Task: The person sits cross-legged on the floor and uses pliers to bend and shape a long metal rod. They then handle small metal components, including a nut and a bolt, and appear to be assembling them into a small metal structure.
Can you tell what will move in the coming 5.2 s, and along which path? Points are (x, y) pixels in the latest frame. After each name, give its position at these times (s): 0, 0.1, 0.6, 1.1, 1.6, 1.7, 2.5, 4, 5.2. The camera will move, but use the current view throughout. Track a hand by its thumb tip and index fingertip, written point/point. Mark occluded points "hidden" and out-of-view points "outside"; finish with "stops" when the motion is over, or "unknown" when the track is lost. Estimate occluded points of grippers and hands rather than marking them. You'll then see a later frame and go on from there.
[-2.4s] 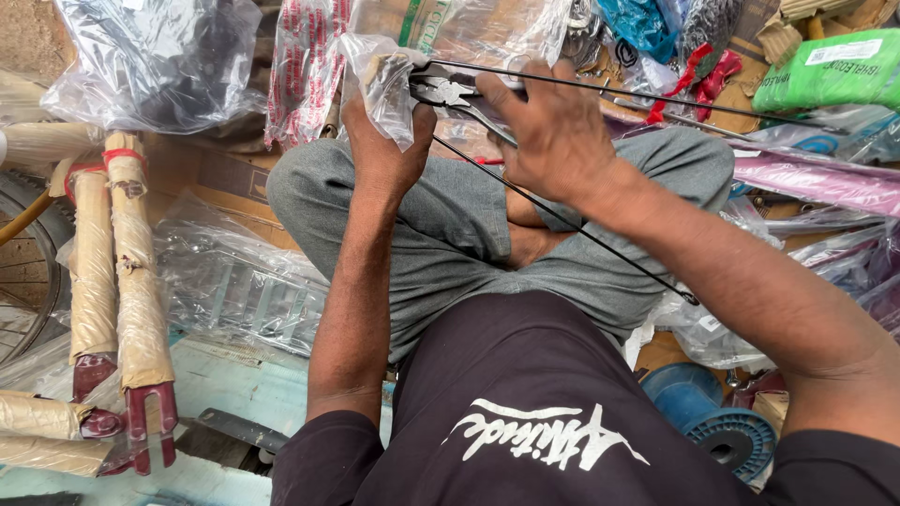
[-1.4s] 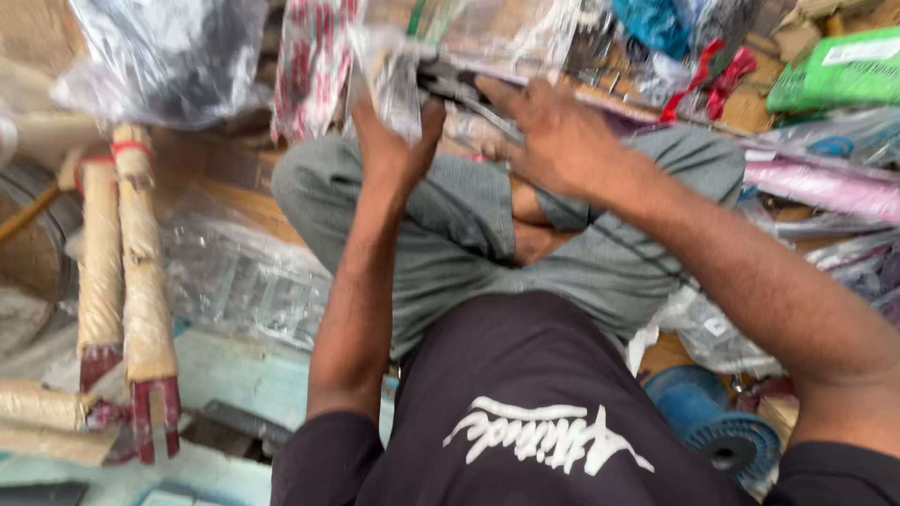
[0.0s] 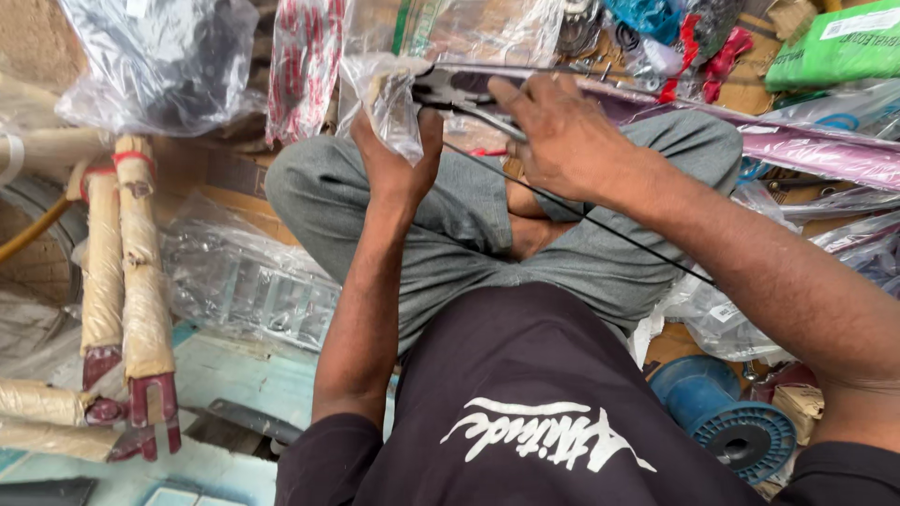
maroon plastic-wrapped mudguard: (689, 112) (689, 106) (685, 112) (677, 107) (663, 93) (650, 91) (650, 104) (658, 108) (661, 109)
left hand: (433, 111)/(415, 87) (431, 109)/(382, 80) (420, 112)/(418, 101) (430, 111)/(419, 92) (429, 104)/(423, 102) (429, 103)/(413, 90) (438, 101)/(422, 79) (438, 105)/(413, 83) (431, 101)/(423, 87)
right hand: (515, 150)/(499, 85) (506, 145)/(501, 69) (508, 148)/(493, 99) (528, 149)/(506, 76) (516, 143)/(497, 100) (508, 153)/(482, 117) (529, 158)/(507, 134) (528, 135)/(494, 77) (539, 132)/(506, 84)

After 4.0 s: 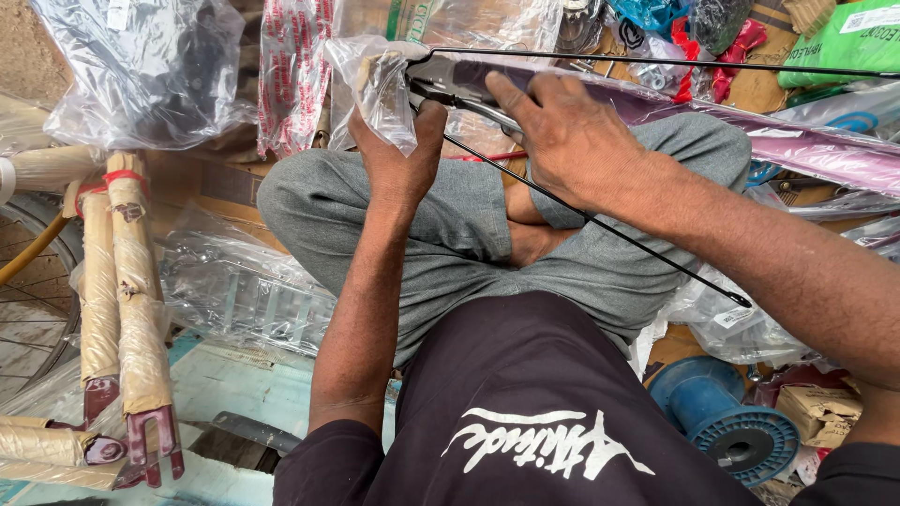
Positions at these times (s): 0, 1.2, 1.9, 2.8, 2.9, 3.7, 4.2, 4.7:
maroon plastic-wrapped mudguard: (675, 108) (678, 113) (713, 127) (646, 104) (642, 104) (630, 103) (628, 105) (635, 105)
black V-shaped metal stay rod: (577, 211) (580, 212) (591, 184) (555, 177) (543, 181) (542, 176) (541, 194) (543, 188)
steel pliers: (471, 101) (471, 103) (591, 63) hidden hidden (637, 28) stops
red-handled screwdriver: (489, 157) (489, 157) (489, 157) hidden hidden (525, 130) (482, 85) (471, 74)
left hand: (435, 106)/(407, 81) (427, 104)/(418, 87) (448, 86)/(420, 35) (437, 71)/(433, 80) (435, 69)/(429, 78) (454, 64)/(451, 76) (444, 79)/(445, 75) (446, 69)/(448, 78)
right hand: (532, 138)/(495, 75) (544, 133)/(508, 81) (612, 80)/(578, 80) (510, 161)/(513, 156) (507, 166)/(509, 151) (518, 128)/(516, 124) (510, 110)/(500, 75) (511, 94)/(496, 65)

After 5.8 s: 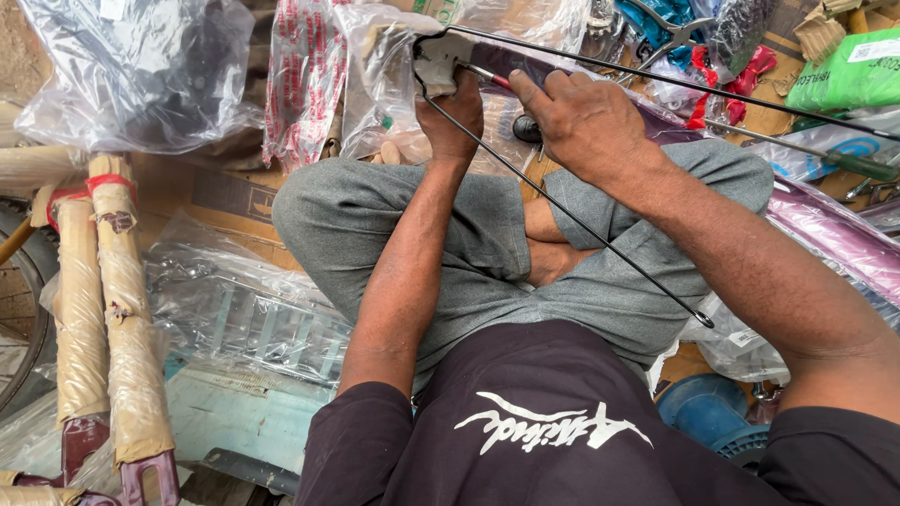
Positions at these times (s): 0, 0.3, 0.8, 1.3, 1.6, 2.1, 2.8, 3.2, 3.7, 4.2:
maroon plastic-wrapped mudguard: (661, 124) (662, 125) (663, 121) (655, 119) (654, 120) (649, 121) (647, 119) (636, 105) (645, 77) (645, 77)
black V-shaped metal stay rod: (555, 204) (558, 202) (545, 212) (550, 208) (550, 196) (544, 198) (542, 202) (530, 199) (473, 211) (473, 211)
red-handled screwdriver: (502, 83) (497, 84) (494, 85) (502, 81) (500, 86) (508, 90) (504, 89) (618, 205) (581, 260) (581, 260)
left hand: (463, 83)/(465, 85) (463, 79)/(466, 80) (464, 77)/(464, 71) (457, 84)/(459, 76) (457, 73)/(456, 81) (448, 76)/(448, 76) (449, 72)/(449, 68) (442, 70)/(436, 47) (476, 110)/(461, 115) (523, 119)/(518, 99)
right hand: (544, 105)/(516, 74) (538, 112)/(516, 72) (533, 110)/(510, 72) (536, 109)/(512, 67) (522, 104)/(494, 62) (530, 102)/(512, 75) (522, 101)/(494, 73) (536, 163)/(536, 161) (535, 116)/(543, 114) (544, 105)/(532, 115)

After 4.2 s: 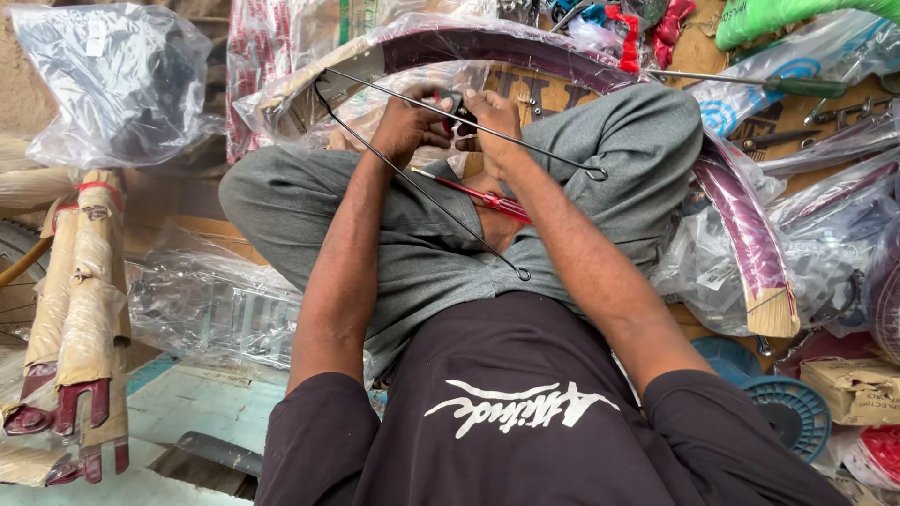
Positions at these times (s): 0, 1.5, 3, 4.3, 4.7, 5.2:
maroon plastic-wrapped mudguard: (584, 67) (584, 67) (584, 67) (571, 74) (577, 87) (574, 89)
black V-shaped metal stay rod: (422, 191) (422, 191) (422, 191) (431, 177) (453, 173) (476, 147)
round black and red reflector: (456, 112) (438, 116) (425, 113) hidden hidden hidden
left hand: (448, 106)/(447, 93) (437, 98)/(438, 112) (432, 100)/(426, 98) (341, 72)/(343, 63) (331, 80)/(335, 68) (357, 84)/(358, 82)
right hand: (469, 94)/(462, 105) (455, 97)/(440, 105) (445, 118)/(450, 110) (433, 35)/(444, 36) (435, 34)/(450, 47) (429, 46)/(448, 54)

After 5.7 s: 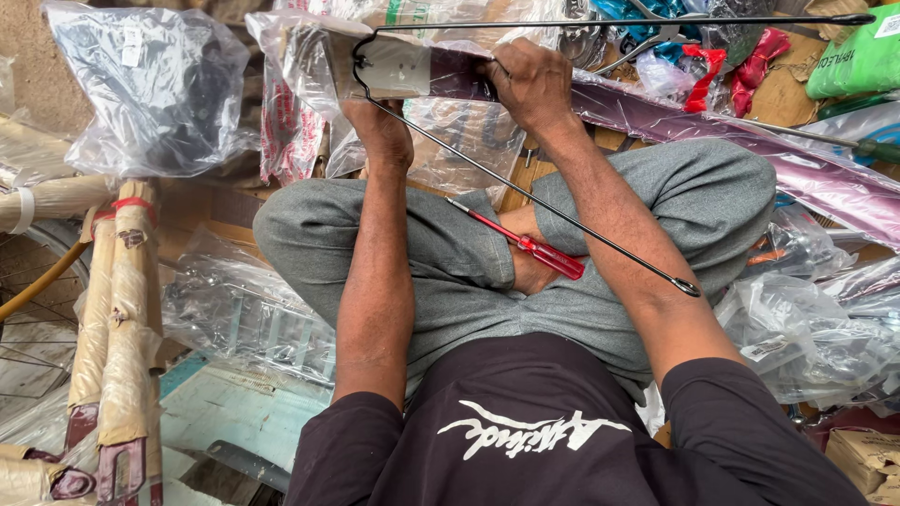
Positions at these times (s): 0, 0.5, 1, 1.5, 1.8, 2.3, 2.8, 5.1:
maroon plastic-wrapped mudguard: (640, 112) (642, 112) (643, 117) (639, 111) (637, 112) (636, 115) (631, 113) (637, 151)
black V-shaped metal stay rod: (520, 191) (516, 194) (533, 184) (537, 162) (535, 167) (543, 172) (518, 160) hidden
left hand: (379, 76)/(372, 66) (389, 79)/(393, 85) (402, 96)/(396, 97) (391, 78)/(396, 84) (387, 77)/(394, 77) (366, 88)/(384, 78) (431, 79)/(409, 76) (476, 61)/(474, 58)
right hand: (483, 64)/(501, 69) (480, 61)/(503, 69) (488, 62)/(511, 75) (481, 68)/(507, 76) (479, 67)/(508, 80) (479, 70)/(499, 78) (483, 67)/(502, 74) (543, 53)/(559, 82)

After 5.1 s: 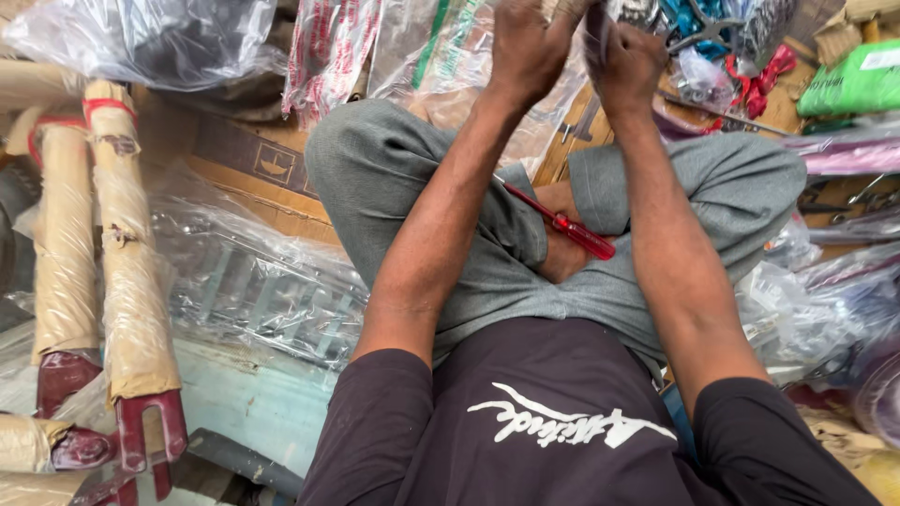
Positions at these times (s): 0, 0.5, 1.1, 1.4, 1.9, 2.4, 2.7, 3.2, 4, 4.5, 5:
maroon plastic-wrapped mudguard: (675, 126) (682, 109) (671, 101) (670, 94) (669, 101) (677, 103) (667, 97) (657, 94) (671, 101) stops
black V-shaped metal stay rod: hidden (573, 52) (639, 101) (644, 99) (623, 106) (615, 90) (629, 100) (629, 109) (653, 91) (653, 91) (672, 86)
left hand: outside outside outside outside outside (510, 3)/outside (500, 6)/outside (501, 1)/outside outside stops
right hand: (601, 18)/(608, 51) (615, 28)/(612, 30) (532, 7)/(525, 4) (526, 11)/(528, 1) (517, 13)/(519, 1) (525, 7)/(524, 5) (522, 10)/(522, 16) (527, 6)/(526, 4) (525, 10)/(523, 4) (526, 10)/(528, 10) (522, 1)/(531, 16)

